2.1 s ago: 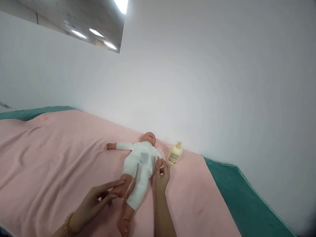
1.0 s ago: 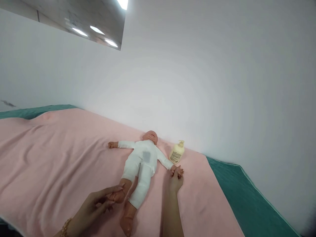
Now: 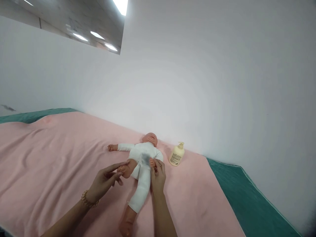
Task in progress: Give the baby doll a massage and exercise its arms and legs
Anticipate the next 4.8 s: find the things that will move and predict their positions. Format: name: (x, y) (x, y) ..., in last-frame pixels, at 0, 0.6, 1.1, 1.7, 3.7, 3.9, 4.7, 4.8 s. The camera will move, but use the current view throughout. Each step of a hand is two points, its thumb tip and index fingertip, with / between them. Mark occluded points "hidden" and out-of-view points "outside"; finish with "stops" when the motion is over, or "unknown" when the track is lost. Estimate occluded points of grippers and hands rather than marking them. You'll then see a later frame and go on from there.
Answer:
left hand: (122, 170)/(126, 163) (126, 169)/(129, 163) (106, 214)/(116, 200) (102, 212)/(110, 198) unknown
right hand: (154, 165)/(154, 158) (154, 166)/(153, 159) (178, 166)/(176, 169) (174, 166)/(177, 165) (177, 167)/(179, 168) (171, 165)/(175, 162) (152, 168)/(150, 161) (154, 167)/(153, 161)

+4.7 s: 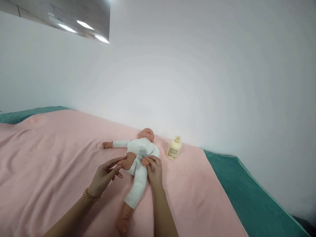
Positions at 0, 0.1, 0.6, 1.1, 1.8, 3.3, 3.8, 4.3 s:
left hand: (122, 164)/(124, 157) (119, 168)/(121, 161) (96, 206)/(104, 193) (98, 220)/(107, 207) (128, 155)/(129, 151) (91, 165)/(98, 160) unknown
right hand: (149, 163)/(146, 157) (151, 163)/(150, 156) (173, 161)/(175, 160) (172, 162)/(176, 161) (147, 161)/(142, 157) (127, 228)/(139, 206) unknown

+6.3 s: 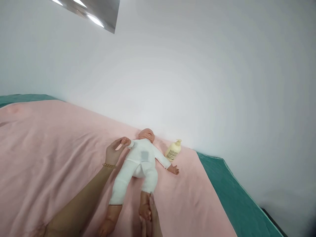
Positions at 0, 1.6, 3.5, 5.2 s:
right hand: (142, 211)/(146, 197) (149, 218)/(148, 205) (145, 230)/(147, 213) (142, 215)/(140, 203)

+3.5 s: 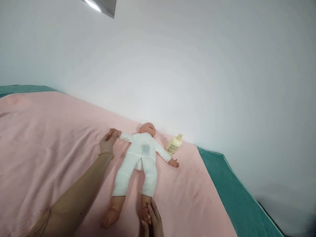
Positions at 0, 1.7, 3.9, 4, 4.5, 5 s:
left hand: (118, 132)/(116, 132) (114, 132)/(115, 133) (117, 132)/(118, 133) (122, 133)/(121, 133) (139, 150)/(143, 147) (126, 135)/(124, 132)
right hand: (145, 217)/(147, 203) (143, 204)/(140, 193) (145, 199)/(146, 186) (150, 195)/(150, 181) (152, 165)/(156, 159) (155, 196)/(156, 182)

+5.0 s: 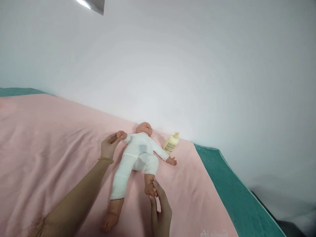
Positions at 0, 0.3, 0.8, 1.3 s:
left hand: (122, 137)/(120, 133) (107, 136)/(106, 135) (118, 135)/(116, 132) (139, 154)/(142, 150)
right hand: (154, 195)/(154, 181) (148, 214)/(146, 203) (154, 207)/(154, 193) (153, 168)/(155, 159)

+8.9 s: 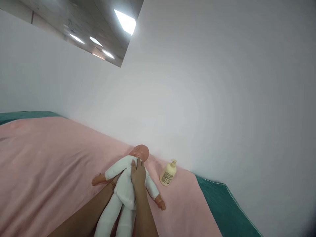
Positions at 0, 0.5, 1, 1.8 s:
right hand: (134, 160)/(138, 157) (142, 166)/(143, 162) (147, 188)/(140, 187) (136, 190)/(130, 196)

